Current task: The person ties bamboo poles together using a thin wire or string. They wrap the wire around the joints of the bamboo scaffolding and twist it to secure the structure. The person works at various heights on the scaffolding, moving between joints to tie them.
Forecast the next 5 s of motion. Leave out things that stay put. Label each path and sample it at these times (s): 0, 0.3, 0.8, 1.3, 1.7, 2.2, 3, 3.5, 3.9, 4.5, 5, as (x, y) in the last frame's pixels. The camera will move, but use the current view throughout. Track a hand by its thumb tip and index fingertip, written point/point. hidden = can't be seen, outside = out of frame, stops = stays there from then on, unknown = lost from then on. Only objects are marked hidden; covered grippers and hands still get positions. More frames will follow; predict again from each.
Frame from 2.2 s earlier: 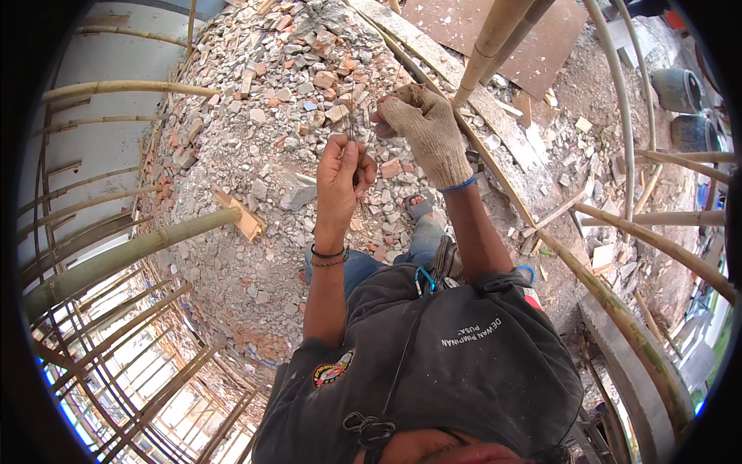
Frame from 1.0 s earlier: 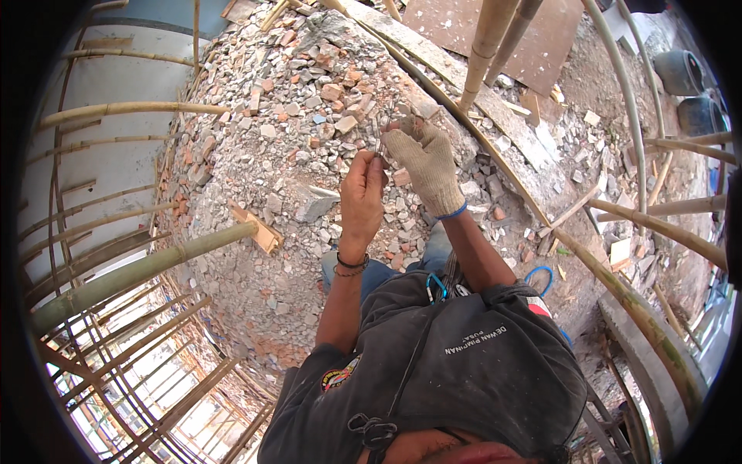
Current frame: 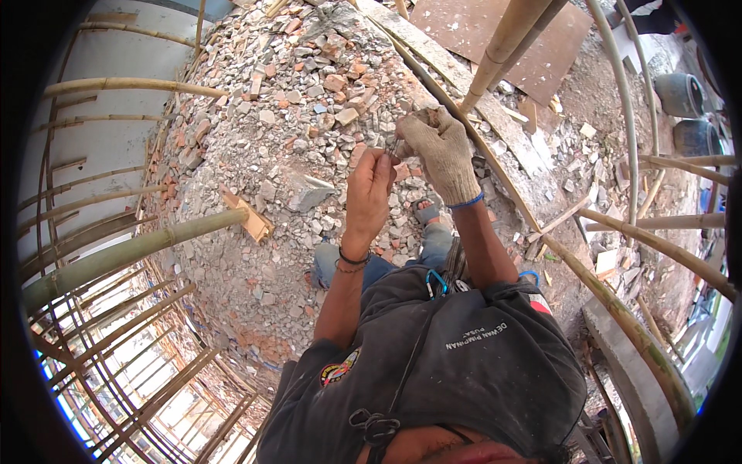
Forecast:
thin dark tie wire: (391, 151) (384, 150) (375, 148) (379, 162) (362, 177) (343, 194) (333, 206) (327, 203) stops
left hand: (386, 157)/(394, 166) (381, 154)/(390, 164) (374, 154)/(384, 161) (376, 175)/(374, 166) (358, 184)/(362, 181) (337, 193)/(344, 196) (324, 211)/(332, 212) (319, 206)/(326, 209) (319, 209)/(327, 209) (321, 212)/(329, 210) (320, 215)/(328, 212)
right hand: (405, 122)/(404, 129) (396, 133)/(395, 143) (384, 145)/(380, 151) (382, 160)/(387, 166) (365, 167)/(369, 174) (339, 176)/(342, 172) (333, 164)/(337, 167) (336, 160)/(322, 179) (350, 143)/(320, 181) (333, 179)/(303, 193) (340, 175)/(307, 191)

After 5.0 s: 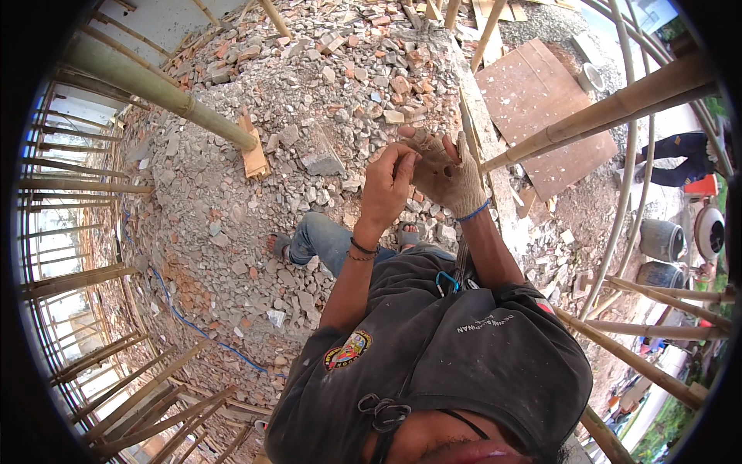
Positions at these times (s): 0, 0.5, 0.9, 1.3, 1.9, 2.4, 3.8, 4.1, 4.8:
thin dark tie wire: (417, 151) (417, 151) (418, 151) (415, 151) (403, 160) (400, 157) (430, 177) (412, 165) (404, 168)
left hand: (412, 155)/(415, 159) (411, 155)/(414, 159) (413, 158)/(414, 160) (410, 160)/(410, 164) (402, 166)/(404, 172) (396, 163)/(397, 171) (407, 188)/(414, 183) (402, 171)/(401, 169) (398, 171)/(399, 172)
right hand: (452, 135)/(405, 132) (438, 148)/(404, 134) (445, 134)/(406, 133) (436, 138)/(402, 128) (412, 166)/(414, 162) (412, 166)/(411, 157) (432, 166)/(436, 179) (426, 179)/(428, 169) (409, 174)/(425, 177)

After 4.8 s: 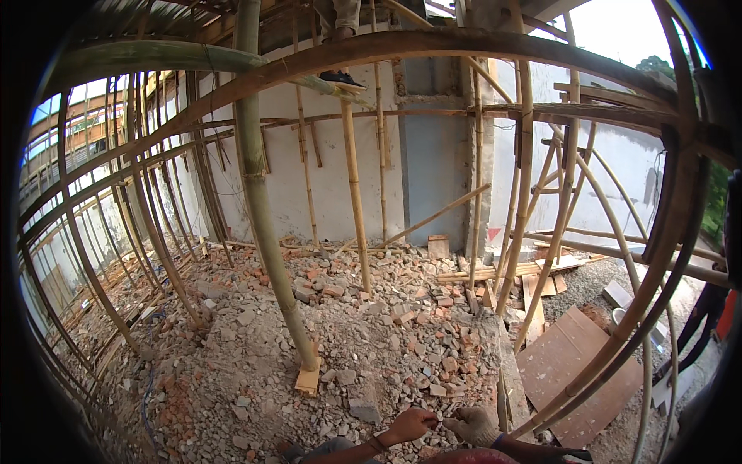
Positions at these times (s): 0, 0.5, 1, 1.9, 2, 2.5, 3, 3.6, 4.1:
thin dark tie wire: (441, 421) (441, 429) (437, 421) (435, 432) (438, 431) (428, 427) (430, 439) (437, 439) (429, 436)
left hand: (435, 423)/(436, 424) (431, 434)/(433, 433) (430, 422)/(429, 431) (434, 435)/(435, 433) (434, 434)/(435, 434) (423, 430)/(429, 436) (419, 444)/(420, 448) stops
right hand: (444, 424)/(456, 428) (447, 429)/(451, 435) (443, 429)/(448, 421) (442, 437)/(447, 433) (441, 439)/(447, 433) (433, 433)/(443, 429) (439, 441)/(447, 440) (446, 439)/(451, 446) (437, 441)/(447, 435)

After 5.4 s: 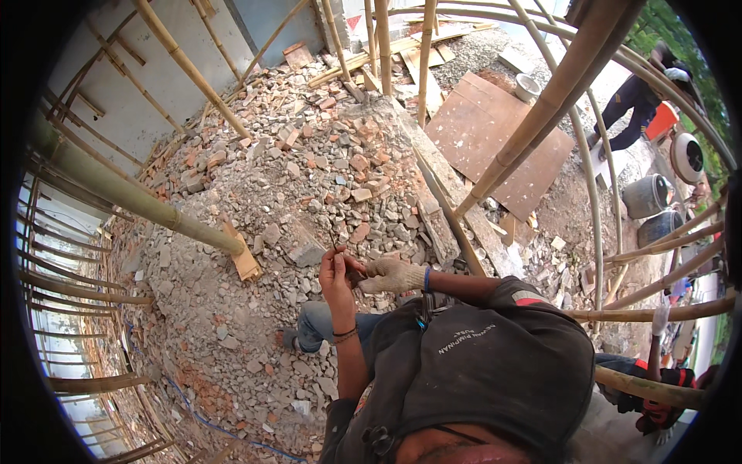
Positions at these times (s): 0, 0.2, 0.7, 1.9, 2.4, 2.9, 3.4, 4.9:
thin dark tie wire: (345, 262) (340, 253) (325, 275) (323, 287) (327, 287) (326, 288) (325, 293) (313, 340)
left hand: (338, 256)/(345, 250) (328, 252)/(332, 244) (294, 269)/(302, 266) (291, 291)/(296, 289) (290, 294)/(295, 293) (289, 294)/(290, 288) (287, 302)/(290, 299) (275, 352)/(280, 349)
right hand: (368, 282)/(363, 273) (359, 287)/(358, 288) (352, 291)/(359, 290) (353, 292)/(347, 290) (353, 293)/(347, 290) (354, 289)/(348, 288) (352, 295)/(350, 295) (341, 330)/(348, 331)

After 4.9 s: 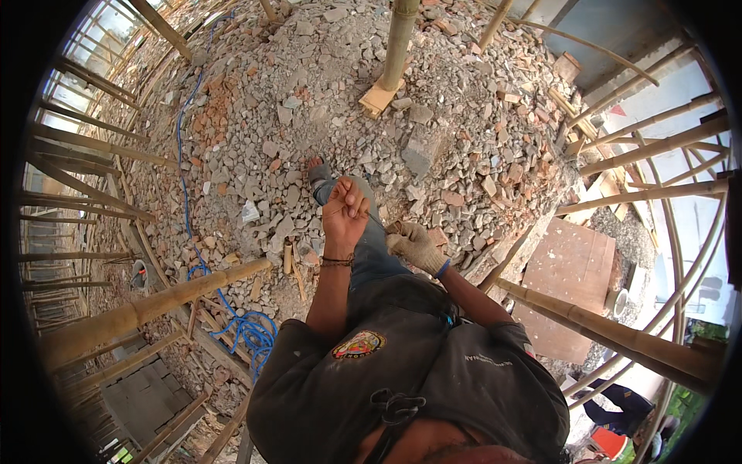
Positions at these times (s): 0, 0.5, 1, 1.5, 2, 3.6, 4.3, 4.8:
thin dark tie wire: (369, 216) (379, 241) (365, 152) (342, 147) (335, 151) (367, 98) (375, 103) (357, 65)
left hand: (337, 182)/(346, 187) (356, 284)/(361, 295) (357, 145)/(362, 133) (327, 126)/(334, 129) (313, 116)/(301, 122) (342, 74)/(367, 75) (378, 84)/(361, 98) (336, 49)/(349, 59)
right hand: (389, 238)/(389, 244) (388, 264)/(391, 268) (386, 192)/(385, 203) (376, 183)/(383, 175) (386, 218)/(376, 229) (434, 200)/(434, 198) (452, 232)/(439, 249) (454, 213)/(446, 207)

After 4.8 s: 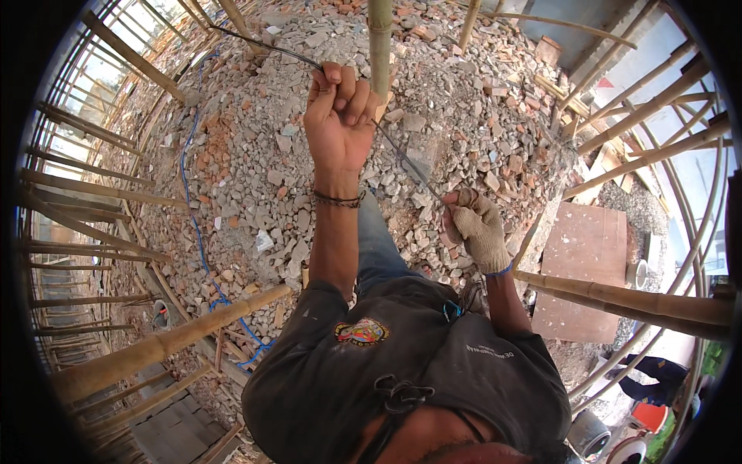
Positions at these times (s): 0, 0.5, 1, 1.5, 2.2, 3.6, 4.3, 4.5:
thin dark tie wire: (342, 84) (386, 112) (383, 108) (400, 90) (309, 105) (329, 95) hidden hidden
left hand: (320, 72)/(334, 80) (395, 129)/(422, 117) (403, 121)/(409, 132) (405, 125)/(416, 154) (327, 113)/(329, 134) (350, 104)/(364, 106) (467, 85)/(476, 94) (537, 111)/(541, 126)
right hand: (455, 207)/(448, 204) (467, 194)/(476, 188) (464, 204)/(473, 182) (460, 216)/(444, 216) (443, 219)/(437, 205) (451, 145)/(452, 137) (501, 187)/(503, 174) (541, 221)/(545, 211)

